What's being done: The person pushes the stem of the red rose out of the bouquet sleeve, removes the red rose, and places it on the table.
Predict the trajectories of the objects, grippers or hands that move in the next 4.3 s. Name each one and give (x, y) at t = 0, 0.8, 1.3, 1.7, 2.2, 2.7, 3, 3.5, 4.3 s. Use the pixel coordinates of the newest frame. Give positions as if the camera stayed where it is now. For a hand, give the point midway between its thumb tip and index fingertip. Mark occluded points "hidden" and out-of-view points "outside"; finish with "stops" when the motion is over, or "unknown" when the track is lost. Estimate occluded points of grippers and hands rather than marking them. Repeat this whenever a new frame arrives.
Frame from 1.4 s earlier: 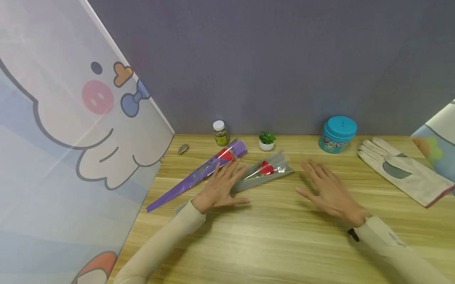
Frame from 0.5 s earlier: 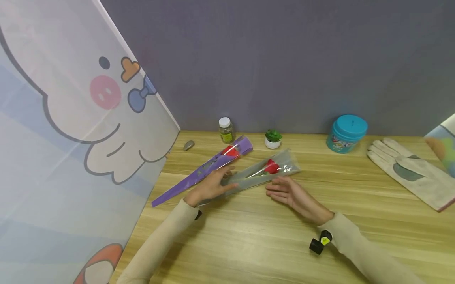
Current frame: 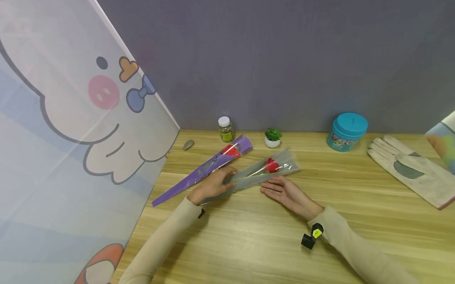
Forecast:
grey bouquet sleeve: (247, 178) (250, 183) (262, 187) (272, 188) (277, 189) (286, 180) (292, 169) (301, 160) (303, 159)
long-stemmed red rose: (272, 166) (277, 163) (288, 158) (292, 154) (295, 152) (304, 143) (313, 130) (327, 117) (328, 117)
left hand: (236, 180) (242, 181) (255, 184) (266, 186) (273, 187) (276, 195) (275, 204) (276, 213) (278, 215)
right hand: (273, 181) (275, 181) (282, 176) (288, 170) (291, 168) (301, 159) (311, 146) (324, 134) (323, 136)

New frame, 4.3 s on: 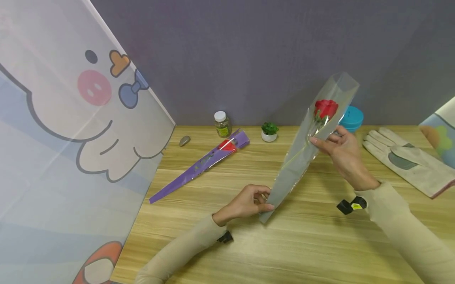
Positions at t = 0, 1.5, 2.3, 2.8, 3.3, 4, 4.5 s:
grey bouquet sleeve: (300, 154) (299, 155) (294, 156) (292, 156) (292, 159) (295, 159) (304, 152)
long-stemmed red rose: (325, 111) (319, 112) (315, 108) (311, 105) (309, 103) (311, 96) (341, 78)
left hand: (276, 210) (276, 209) (277, 205) (279, 203) (281, 200) (283, 208) (280, 214)
right hand: (320, 130) (314, 136) (305, 148) (300, 152) (300, 154) (305, 149) (321, 135)

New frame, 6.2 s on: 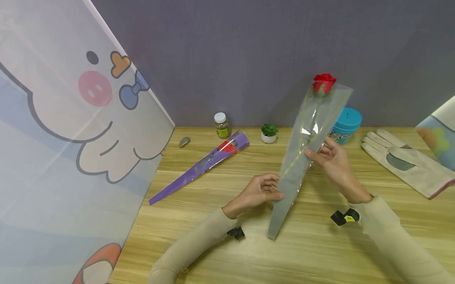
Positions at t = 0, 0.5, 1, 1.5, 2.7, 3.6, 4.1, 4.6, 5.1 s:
grey bouquet sleeve: (299, 156) (299, 158) (298, 158) (297, 159) (297, 165) (298, 168) (298, 168) stops
long-stemmed red rose: (323, 84) (324, 86) (323, 87) (321, 87) (310, 87) (309, 90) (313, 83) (328, 79) (329, 82)
left hand: (286, 192) (286, 193) (286, 193) (286, 192) (287, 196) (289, 198) (287, 204) (287, 211) (285, 210)
right hand: (311, 143) (311, 144) (311, 147) (310, 149) (302, 170) (300, 175) (307, 167) (317, 158) (317, 155)

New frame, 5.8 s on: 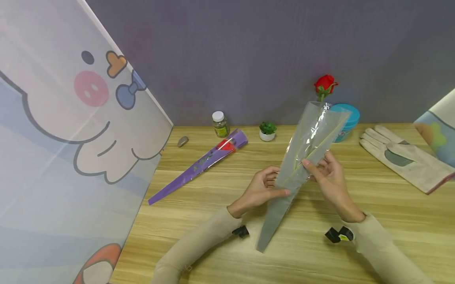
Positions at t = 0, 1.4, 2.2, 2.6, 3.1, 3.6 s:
grey bouquet sleeve: (294, 170) (289, 172) (292, 174) (292, 177) stops
long-stemmed red rose: (325, 86) (324, 93) (330, 98) (333, 106) (334, 109) (348, 100)
left hand: (290, 185) (284, 187) (286, 193) (287, 196) (288, 197) (284, 192)
right hand: (311, 155) (325, 149) (343, 114) (335, 120) (332, 125) (345, 119)

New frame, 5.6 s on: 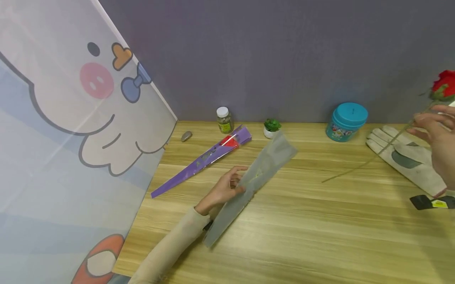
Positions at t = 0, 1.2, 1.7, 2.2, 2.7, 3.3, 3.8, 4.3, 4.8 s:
left hand: (246, 181) (239, 188) (231, 184) (221, 178) (207, 167) (194, 156) (198, 157) (201, 161) (204, 163)

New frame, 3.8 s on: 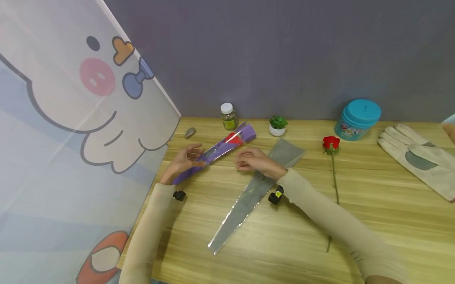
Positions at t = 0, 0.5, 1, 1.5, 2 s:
rose in purple sleeve: (209, 156) (210, 157) (213, 159) (220, 160) (244, 164)
left hand: (201, 155) (204, 159) (207, 161) (217, 158) (238, 161)
right hand: (236, 159) (226, 156) (228, 157) (239, 152) (257, 148)

